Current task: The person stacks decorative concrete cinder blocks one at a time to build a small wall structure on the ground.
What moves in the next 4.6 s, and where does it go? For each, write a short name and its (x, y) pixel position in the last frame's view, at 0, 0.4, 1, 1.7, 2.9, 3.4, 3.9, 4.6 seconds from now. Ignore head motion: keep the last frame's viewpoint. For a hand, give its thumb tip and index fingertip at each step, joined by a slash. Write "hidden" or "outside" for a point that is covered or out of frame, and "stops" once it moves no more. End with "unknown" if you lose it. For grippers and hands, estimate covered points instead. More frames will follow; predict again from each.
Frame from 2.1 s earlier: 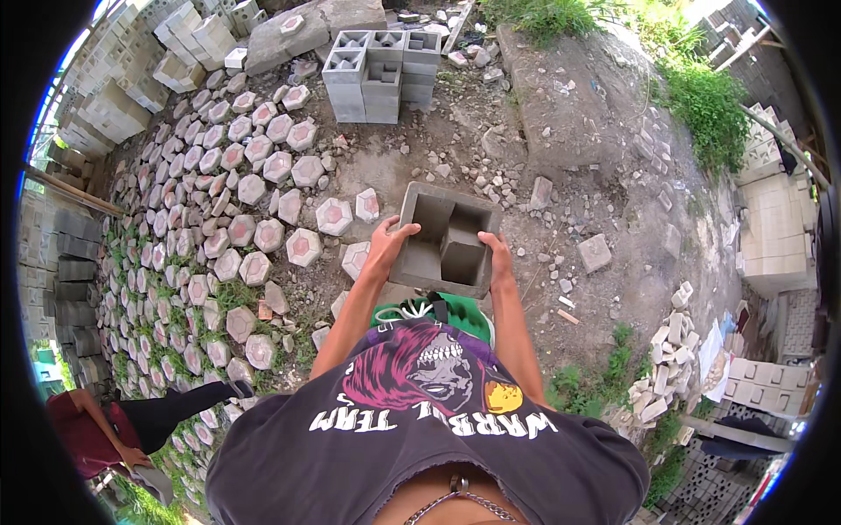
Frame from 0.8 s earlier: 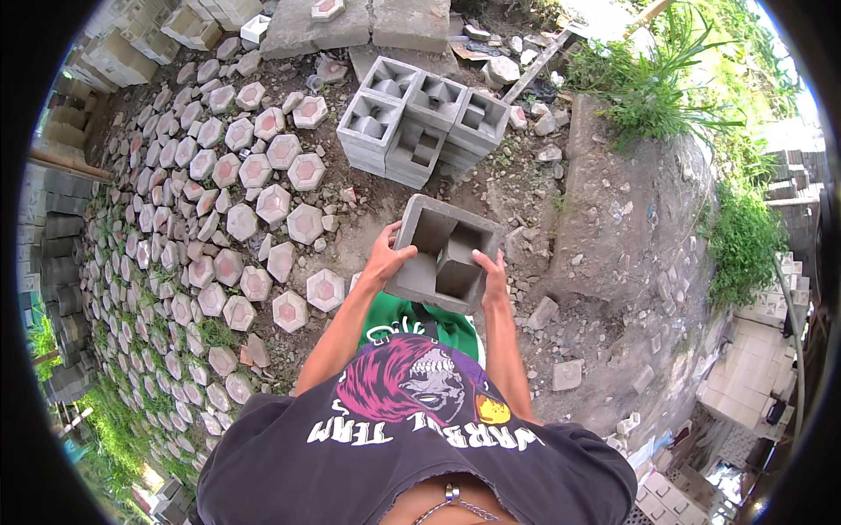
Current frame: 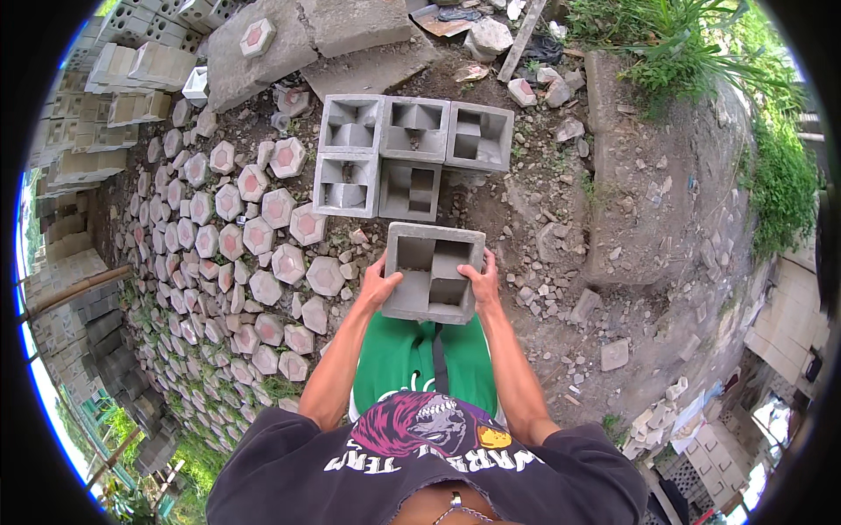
gray concrete breeze block with checkered recesses: (432, 272) (431, 224) (424, 200) (426, 199) (426, 200) (417, 197) stops
left hand: (400, 277)/(397, 249) (402, 230)/(396, 208) (398, 206)/(392, 186) (400, 222)/(390, 221) (384, 226)/(398, 210) (371, 217)/(386, 204) (365, 214)/(381, 203) (360, 218)/(377, 208)
right hand: (460, 267)/(479, 245) (454, 226)/(469, 214) (446, 200)/(458, 189) (450, 194)/(456, 193) (461, 182)/(448, 184) (454, 180)/(442, 184) (456, 195)/(444, 200) (444, 218)/(432, 214)

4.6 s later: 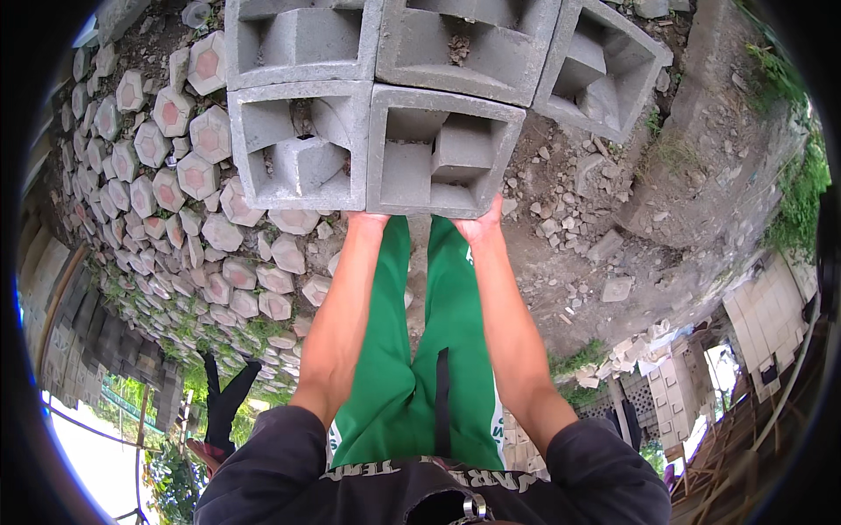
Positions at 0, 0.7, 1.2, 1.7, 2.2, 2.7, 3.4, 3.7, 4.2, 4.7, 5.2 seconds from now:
left hand: (339, 168)/(368, 147) (386, 224)/(412, 214) (462, 453)/(460, 376) (537, 466)/(579, 449) (566, 460)/(589, 451) (515, 466)/(526, 462) (460, 470)/(461, 468) (435, 465)/(435, 462) (399, 476)/(399, 473) (387, 464)/(388, 461) (375, 437)/(377, 435)
right hand: (487, 174)/(464, 160) (477, 222)/(471, 208) (563, 404)/(605, 323) (575, 464)/(613, 425) (557, 457)/(571, 445) (501, 466)/(500, 461) (446, 467)/(437, 464) (417, 461)/(408, 458) (386, 470)/(379, 466) (373, 462)/(366, 458) (361, 436)/(355, 431)

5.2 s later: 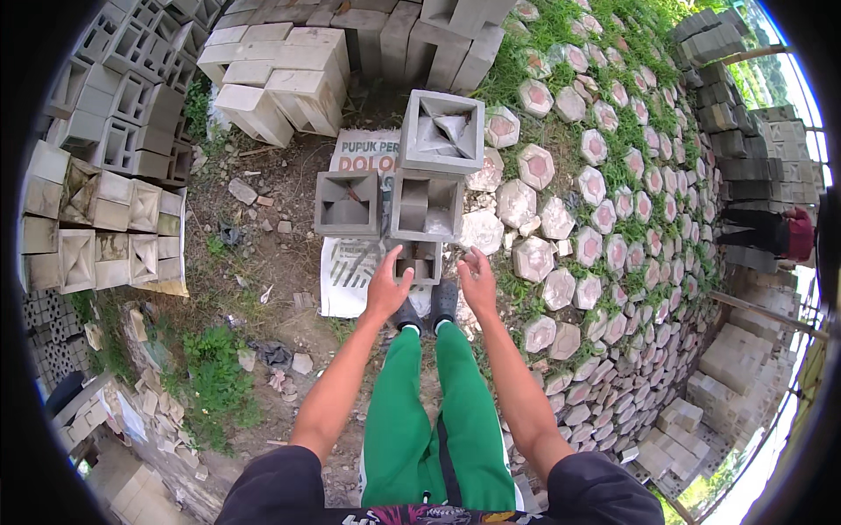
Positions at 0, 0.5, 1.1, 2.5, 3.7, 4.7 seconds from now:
gray checkered breeze block with white smudge: (427, 206) (430, 204) (431, 241) (366, 461) outside outside
left hand: (412, 270)/(398, 245) (413, 207)/(400, 194) (405, 262)/(396, 232) (389, 500)/(351, 487) outside outside
right hand: (460, 262)/(474, 247) (447, 206)/(460, 196) (456, 253)/(462, 228) (392, 464)/(360, 443) outside outside

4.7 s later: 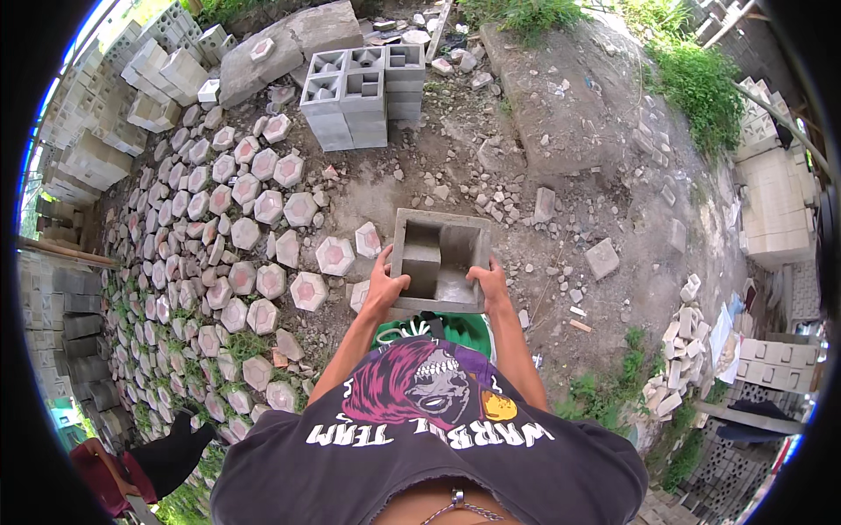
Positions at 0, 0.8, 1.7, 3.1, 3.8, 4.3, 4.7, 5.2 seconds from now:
gray checkered breeze block with white smudge: (440, 260) (435, 118) (420, 132) (410, 137) (403, 132) (401, 130) (405, 108) (405, 108)
left hand: (406, 282)/(392, 247) (414, 146)/(400, 133) (406, 147)/(400, 142) (400, 154)/(402, 158) (394, 149)/(391, 154) (392, 147)/(392, 152) (410, 145)/(406, 153) (430, 99)/(429, 105)
right hand: (471, 276)/(474, 251) (462, 142)/(464, 136) (434, 145)/(438, 141) (421, 145)/(427, 136) (414, 140)/(421, 129) (411, 135)/(417, 127) (428, 131)/(428, 136) (457, 101)/(457, 108)

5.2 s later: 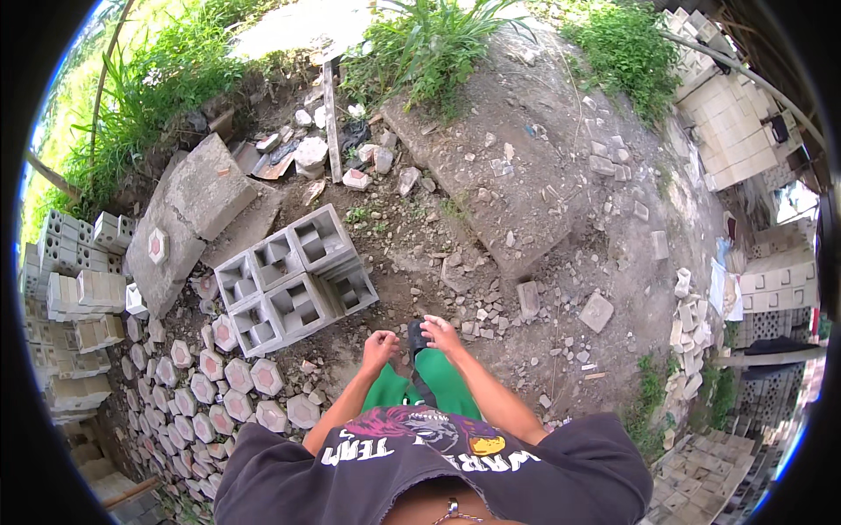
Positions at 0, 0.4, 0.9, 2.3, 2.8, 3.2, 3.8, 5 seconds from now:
left hand: (394, 332)/(394, 334) (384, 330)/(385, 330) (367, 335)/(374, 334) (564, 464)/(569, 458) (541, 515)/(542, 513) outside outside outside
right hand: (426, 321)/(426, 316) (420, 328)/(420, 318) (410, 339)/(412, 325) (550, 497)/(553, 496) outside outside outside outside

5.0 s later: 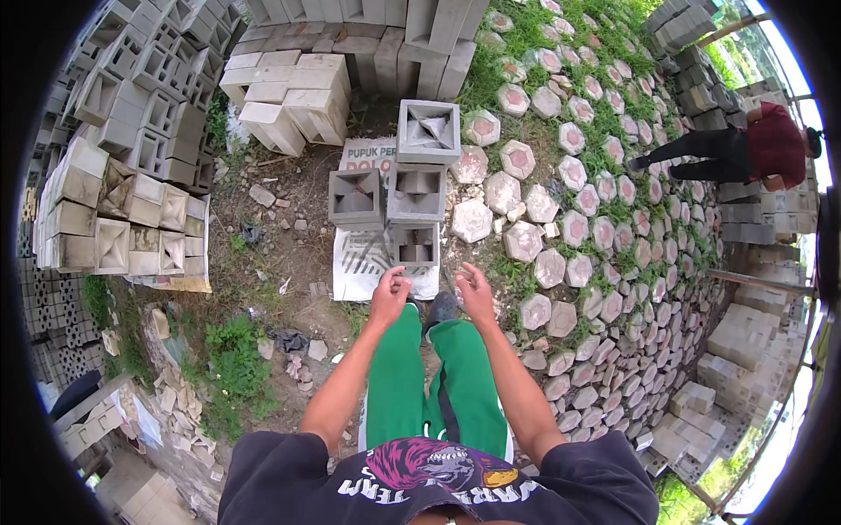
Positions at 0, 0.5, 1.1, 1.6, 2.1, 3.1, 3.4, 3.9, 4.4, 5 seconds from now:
gray concrete breeze block with central ridge: (418, 190) (416, 192) (418, 197) (431, 292) (436, 290) (336, 414) (351, 448) (362, 466) (380, 486) (419, 515)
left hand: (409, 283)/(402, 269) (401, 201)/(383, 187) (401, 194)/(396, 193) (411, 289)/(403, 281) (410, 303)/(389, 287) (343, 450)/(338, 448) (366, 479)/(372, 475) (386, 486)/(406, 483) (402, 501)/(422, 494) outside/(452, 520)
right hand: (459, 278)/(464, 265) (436, 196)/(448, 191) (437, 197)/(447, 186) (452, 285)/(460, 268) (463, 275)/(471, 244) (323, 411)/(301, 395) (327, 449)/(317, 442) (337, 475)/(336, 472) (358, 501)/(358, 496) outside/(399, 521)

